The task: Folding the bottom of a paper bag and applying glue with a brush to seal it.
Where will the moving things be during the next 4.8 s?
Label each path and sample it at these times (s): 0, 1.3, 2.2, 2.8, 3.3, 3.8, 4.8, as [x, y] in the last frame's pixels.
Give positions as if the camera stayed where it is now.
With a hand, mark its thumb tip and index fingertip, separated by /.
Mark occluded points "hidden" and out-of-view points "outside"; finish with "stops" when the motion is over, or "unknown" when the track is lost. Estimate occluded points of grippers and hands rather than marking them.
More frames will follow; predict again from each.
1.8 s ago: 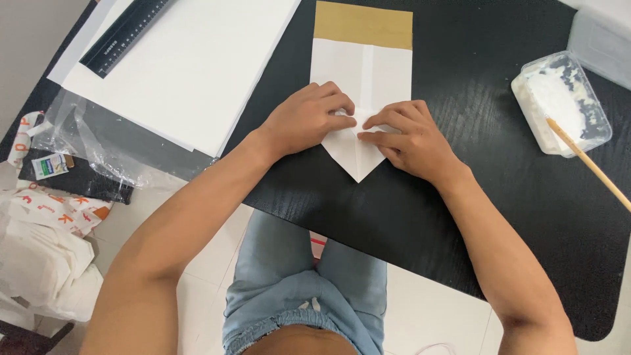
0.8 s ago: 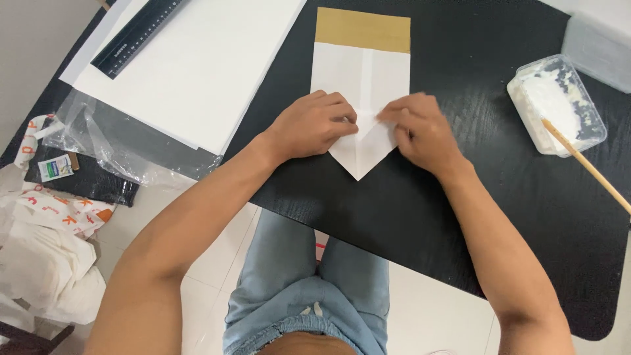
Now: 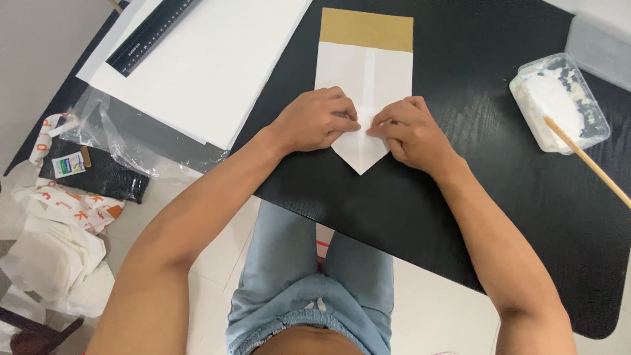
wooden-handled glue brush: [587, 161] [587, 161] [597, 132] hidden hidden [595, 82] [418, 167]
left hand: [351, 122]/[352, 131] [346, 123]/[352, 129] [336, 102]/[342, 100] [336, 102]/[345, 102] [338, 101]/[347, 100] stops
right hand: [385, 123]/[378, 139] [380, 131]/[376, 137] [619, 147]/[620, 135] unknown

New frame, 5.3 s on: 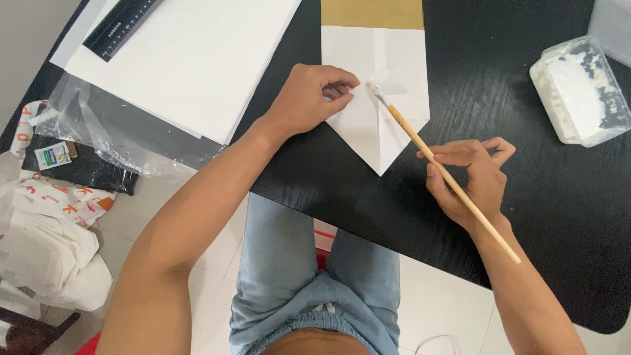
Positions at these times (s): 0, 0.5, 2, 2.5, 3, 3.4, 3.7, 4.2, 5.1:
wooden-handled glue brush: [443, 170] [446, 167] [536, 33] [526, 44] [520, 50] [517, 50] [520, 55] [521, 58] [509, 149]
right hand: [430, 158]/[437, 161] [436, 154]/[439, 157] [551, 21]/[540, 28] [512, 43]/[512, 46] [505, 48]/[504, 50] [504, 48]/[504, 49] [505, 52]/[505, 55] [506, 54]/[506, 57] [482, 133]/[478, 127]

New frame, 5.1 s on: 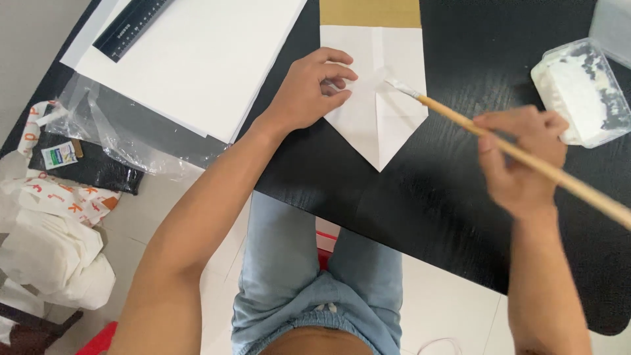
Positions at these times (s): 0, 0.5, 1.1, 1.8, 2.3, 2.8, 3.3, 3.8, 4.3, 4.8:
wooden-handled glue brush: [508, 147] [463, 161] [451, 169] [454, 162] [443, 170] [437, 172] [446, 166] [445, 166] [452, 162] [449, 160]
right hand: [483, 133]/[478, 127] [442, 137]/[438, 136] [428, 142]/[422, 136] [435, 139]/[432, 133] [420, 143]/[416, 140] [417, 144]/[412, 143] [427, 140]/[421, 134] [426, 139]/[421, 134] [434, 136]/[431, 136] [428, 135]/[424, 133]

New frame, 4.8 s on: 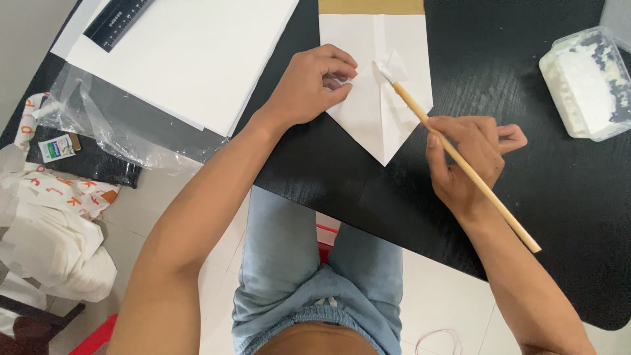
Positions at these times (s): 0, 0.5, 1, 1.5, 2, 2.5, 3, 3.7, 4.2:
wooden-handled glue brush: [455, 154] [453, 154] [476, 153] [452, 164] [468, 162] [570, 76] [537, 40] [526, 44] [523, 47]
left hand: [350, 85]/[357, 79] [350, 85]/[358, 79] [349, 85]/[362, 71] [350, 88]/[362, 76] [350, 87]/[360, 77] [335, 86]/[349, 73] stops
right hand: [433, 128]/[429, 126] [437, 130]/[431, 127] [452, 127]/[447, 124] [435, 130]/[429, 130] [446, 135]/[435, 137] [566, 68]/[569, 66] [520, 37]/[514, 39] [503, 44]/[496, 48] [504, 45]/[497, 49]

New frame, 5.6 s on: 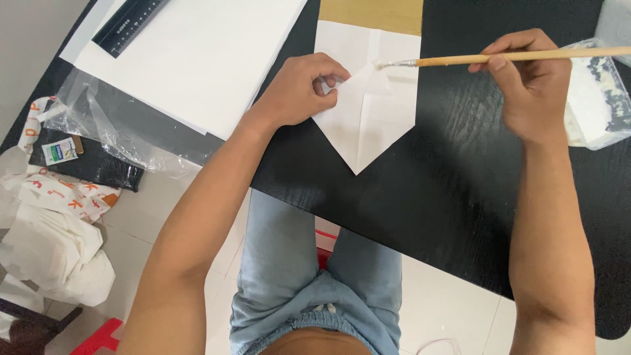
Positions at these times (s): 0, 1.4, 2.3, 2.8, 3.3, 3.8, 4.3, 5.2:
wooden-handled glue brush: [508, 57] [512, 66] [508, 62] [512, 67] [508, 59] [524, 73] [470, 163] [442, 184]
left hand: [334, 92]/[348, 81] [333, 92]/[348, 81] [332, 92]/[348, 82] [333, 92]/[348, 82] [333, 91]/[349, 81] [339, 95]/[351, 84] [349, 105]/[358, 89] [349, 107]/[358, 92]
right hand: [491, 50]/[489, 51] [498, 60]/[491, 62] [492, 56]/[489, 55] [494, 61]/[488, 63] [497, 54]/[495, 51] [518, 69]/[526, 61] [447, 134]/[449, 140] [415, 149]/[420, 161]

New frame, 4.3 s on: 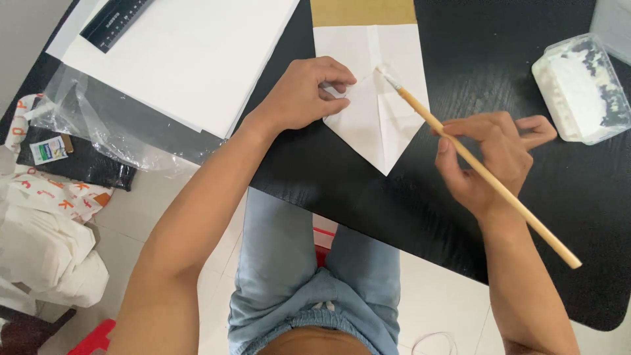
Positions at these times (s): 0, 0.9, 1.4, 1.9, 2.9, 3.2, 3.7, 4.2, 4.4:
wooden-handled glue brush: [469, 159] [441, 180] [441, 177] [449, 164] [450, 177] [453, 166] [451, 177] [524, 132] [517, 133]
right hand: [447, 129]/[449, 135] [414, 145]/[419, 157] [415, 141]/[418, 152] [431, 132]/[434, 142] [421, 139]/[427, 150] [435, 132]/[437, 143] [421, 139]/[425, 148] [506, 109]/[500, 111] [500, 111]/[495, 114]

